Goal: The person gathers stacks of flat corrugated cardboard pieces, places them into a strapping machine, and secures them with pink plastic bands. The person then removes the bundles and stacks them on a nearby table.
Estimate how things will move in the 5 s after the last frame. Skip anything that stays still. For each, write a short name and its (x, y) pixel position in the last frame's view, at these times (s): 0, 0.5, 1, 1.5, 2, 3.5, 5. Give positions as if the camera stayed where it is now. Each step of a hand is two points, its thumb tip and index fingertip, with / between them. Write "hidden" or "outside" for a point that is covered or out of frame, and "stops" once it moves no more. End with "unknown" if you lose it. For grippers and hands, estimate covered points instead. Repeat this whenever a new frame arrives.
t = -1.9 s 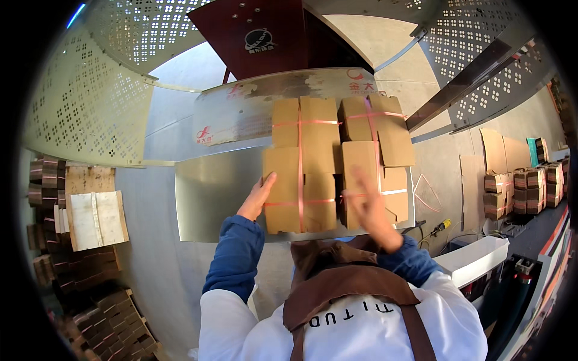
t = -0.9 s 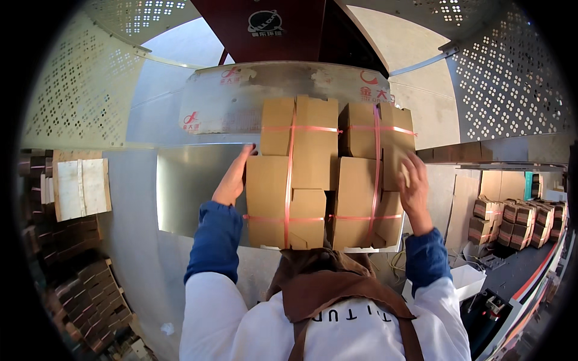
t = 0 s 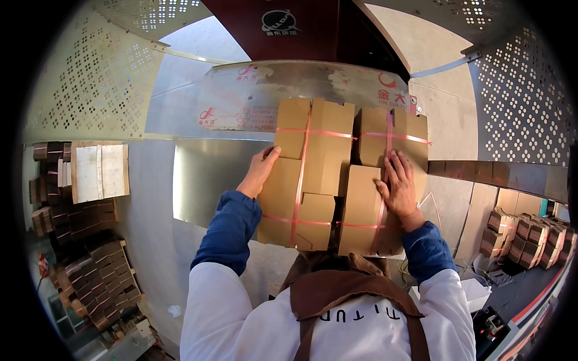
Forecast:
left hand: (278, 148)/(280, 150) (277, 146)/(279, 147) (278, 145)/(280, 147) (278, 142)/(278, 142) (267, 152)/(274, 155) (269, 153)/(271, 148) (277, 133)/(278, 135)
right hand: (379, 182)/(388, 158) (376, 185)/(385, 160) (420, 185)/(421, 184) (415, 181)/(414, 181) (414, 175)/(412, 176) (407, 192)/(412, 186) (413, 186)/(416, 191)

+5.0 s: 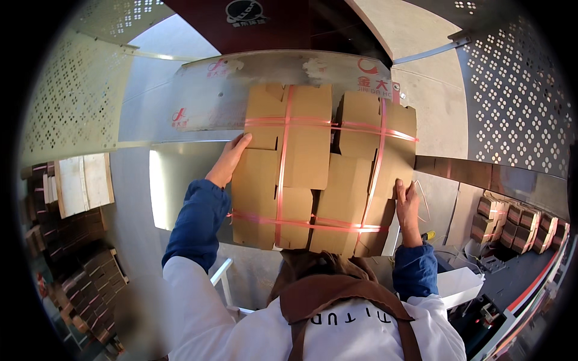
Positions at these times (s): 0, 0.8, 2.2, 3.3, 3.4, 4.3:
pink-strapped bundles of flat cardboard: (325, 168) (321, 173) (315, 156) (406, 256) (422, 265) (493, 242)
right hand: (399, 181)/(403, 185) (397, 177)/(403, 180) (389, 163)/(379, 161) (422, 296)/(418, 290) (429, 308)/(427, 302) (479, 294)/(478, 290)

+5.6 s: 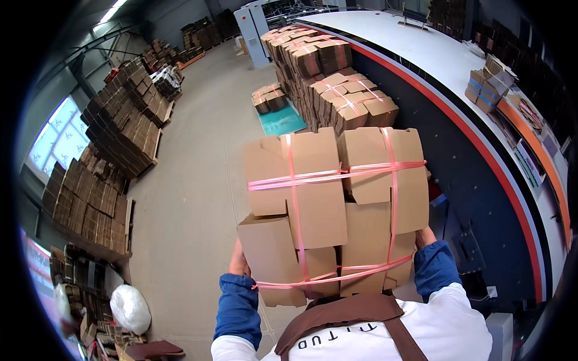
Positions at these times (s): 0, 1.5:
pink-strapped bundles of flat cardboard: (336, 215) (345, 81)
right hand: (409, 184)/(398, 184) (379, 109)/(376, 117)

